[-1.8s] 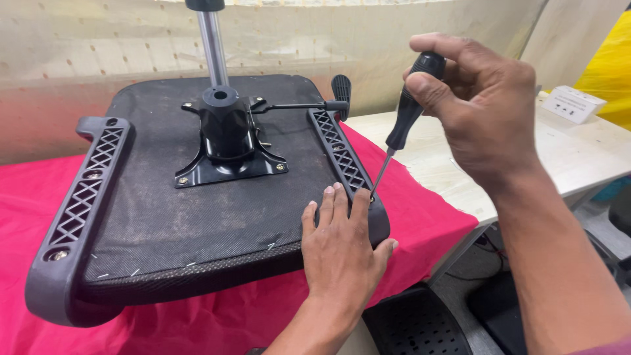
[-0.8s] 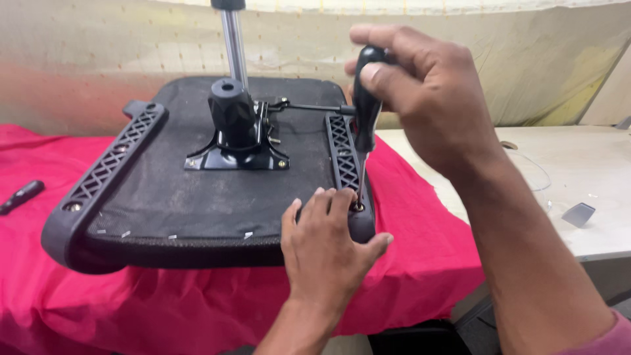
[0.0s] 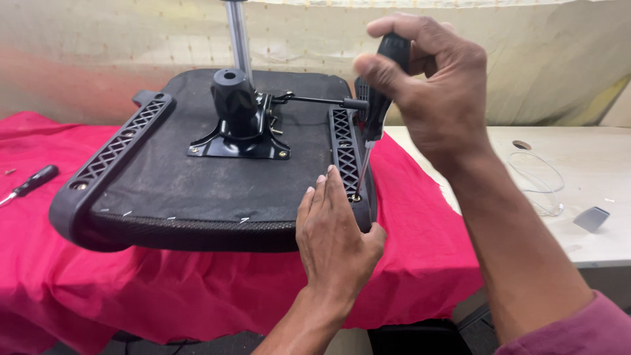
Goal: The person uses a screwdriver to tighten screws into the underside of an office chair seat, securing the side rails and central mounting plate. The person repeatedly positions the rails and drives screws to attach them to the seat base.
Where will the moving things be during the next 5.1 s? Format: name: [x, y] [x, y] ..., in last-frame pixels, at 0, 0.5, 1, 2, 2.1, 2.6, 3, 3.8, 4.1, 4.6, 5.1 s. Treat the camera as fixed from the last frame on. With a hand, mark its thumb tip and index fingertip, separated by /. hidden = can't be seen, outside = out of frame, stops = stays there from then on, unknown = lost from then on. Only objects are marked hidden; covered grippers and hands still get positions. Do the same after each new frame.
small metal screw: [356, 197] [363, 200] [361, 197] [365, 194] stops
left hand: [368, 225]/[326, 168] [375, 227]/[333, 175] [377, 227]/[351, 188] stops
right hand: [359, 63]/[367, 27] [378, 55]/[375, 35] [384, 48]/[373, 30] [367, 74]/[367, 37] [379, 76]/[375, 32] [381, 69]/[368, 37] [369, 83]/[378, 44] [390, 59]/[386, 20] [379, 73]/[378, 42] [377, 77]/[379, 50] [372, 76]/[373, 34]

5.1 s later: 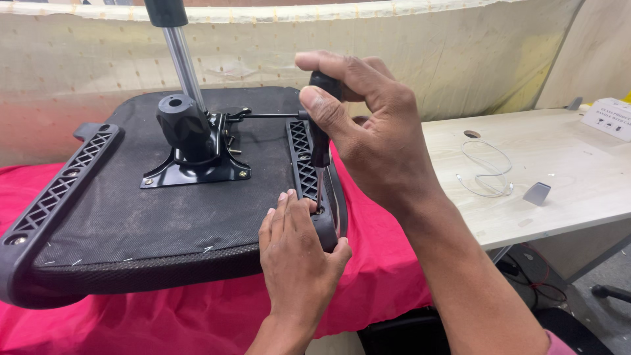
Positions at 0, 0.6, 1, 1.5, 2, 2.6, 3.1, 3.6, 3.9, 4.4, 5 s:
black-handled Phillips screwdriver: [320, 146] [328, 142] [324, 142] [327, 140] [328, 143] [324, 145] [325, 144] [314, 144] [321, 141] [326, 152] [334, 154]
left hand: [341, 239]/[310, 205] [341, 239]/[310, 204] [342, 240]/[311, 205] [341, 241]/[313, 206] [342, 241]/[311, 206] [341, 242]/[310, 207] [339, 241]/[310, 209] [341, 239]/[294, 198] [342, 239]/[296, 198] [343, 238]/[289, 189] [350, 247]/[294, 198]
right hand: [304, 95]/[300, 55] [330, 90]/[313, 44] [321, 100]/[316, 53] [319, 99]/[318, 48] [330, 98]/[319, 53] [320, 102]/[311, 59] [322, 99]/[311, 57] [291, 104]/[286, 61] [295, 90]/[296, 56] [295, 116]/[314, 79] [305, 114]/[326, 76]

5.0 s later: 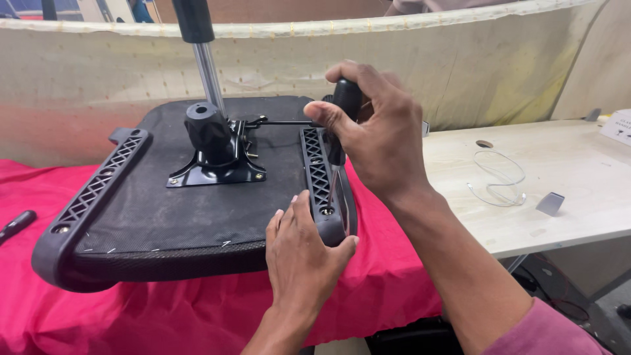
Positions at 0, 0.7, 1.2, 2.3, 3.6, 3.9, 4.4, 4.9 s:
black-handled Phillips screwdriver: [337, 148] [379, 125] [335, 140] [326, 140] [160, 131] [164, 132] [165, 127] [166, 134]
black lattice armrest rail: [102, 181] [102, 181] [102, 181] [102, 181] [83, 180] [118, 181] [115, 173] [122, 179]
black lattice armrest rail: [317, 169] [317, 169] [334, 171] [333, 181] [309, 157] stops
small metal screw: [326, 211] [339, 204] [339, 204] [339, 204] hidden hidden hidden hidden
left hand: [353, 239]/[301, 192] [302, 202]/[286, 188] [304, 148]/[299, 139] [299, 130]/[297, 125] [135, 142]/[113, 126] [140, 148]/[139, 161] [135, 140]/[148, 141] [148, 145]/[145, 146]
right hand: [311, 112]/[329, 78] [353, 110]/[372, 111] [312, 143]/[340, 139] [305, 144]/[339, 155] [144, 140]/[150, 139] [151, 141]/[155, 145] [153, 138]/[158, 140] [153, 140]/[160, 142]

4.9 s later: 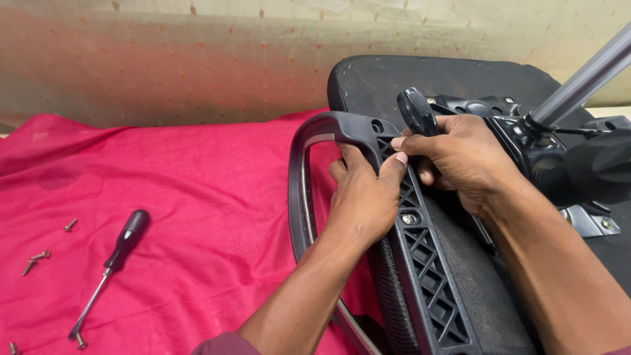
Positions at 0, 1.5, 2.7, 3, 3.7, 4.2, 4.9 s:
black-handled Phillips screwdriver: [431, 136] [433, 130] [440, 165] [441, 163] [399, 166] [355, 170] [355, 170]
black lattice armrest rail: [418, 239] [402, 245] [408, 247] [412, 248] [401, 213] [426, 222] [426, 222]
small metal screw: [81, 341] [81, 341] [81, 341] [81, 341] [81, 341] [68, 354] [75, 313]
left hand: [400, 154]/[336, 136] [330, 60]/[329, 94] [347, 153]/[360, 119] [350, 150]/[359, 112] [138, 260]/[114, 251] [72, 347]/outside [68, 347]/outside
right hand: [396, 141]/[402, 145] [397, 144]/[403, 151] [411, 151]/[415, 127] [419, 145]/[432, 124] [344, 140]/[351, 123] [199, 333]/[186, 294] [103, 314]/[109, 294]

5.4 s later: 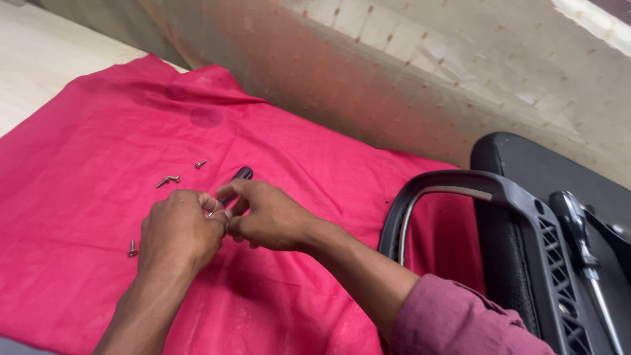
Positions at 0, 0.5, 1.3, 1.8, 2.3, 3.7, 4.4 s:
small metal screw: [211, 214] [321, 186] [247, 191] [211, 193] [234, 185] hidden hidden
left hand: [223, 216]/[218, 220] [324, 179]/[328, 195] [246, 192]/[248, 196] [179, 188]/[170, 166] [187, 180]/[179, 175] [558, 192]/[546, 187] [557, 191]/[562, 175]
right hand: [230, 226]/[218, 203] [318, 199]/[313, 184] [255, 205]/[245, 194] [217, 199]/[210, 196] [237, 193]/[230, 189] [615, 248]/[605, 250] [616, 252]/[600, 252]

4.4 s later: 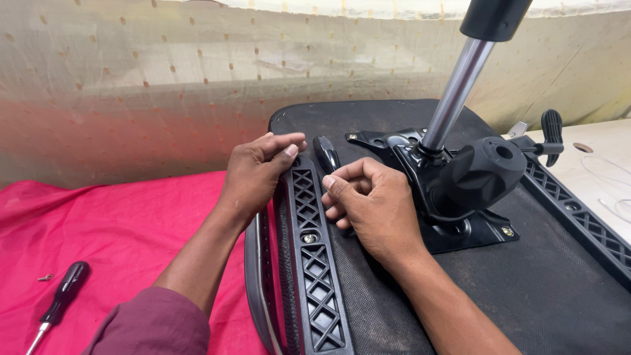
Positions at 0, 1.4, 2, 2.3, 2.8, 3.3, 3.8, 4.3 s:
small metal screw: hidden [365, 180] [531, 169] [521, 163] [511, 136] [494, 132] [494, 141] [490, 143]
left hand: [296, 148]/[301, 133] [287, 155]/[290, 150] [280, 155]/[285, 151] [278, 149]/[285, 146] [295, 136]/[284, 140] [410, 182]/[388, 178] [410, 183]/[391, 188] [417, 189]/[396, 197]
right hand: [327, 178]/[330, 181] [377, 175]/[387, 169] [548, 165]/[553, 164] [534, 168]/[539, 164] [528, 133]/[530, 126] [505, 135]/[507, 118] [504, 144]/[502, 132] [501, 144]/[498, 140]

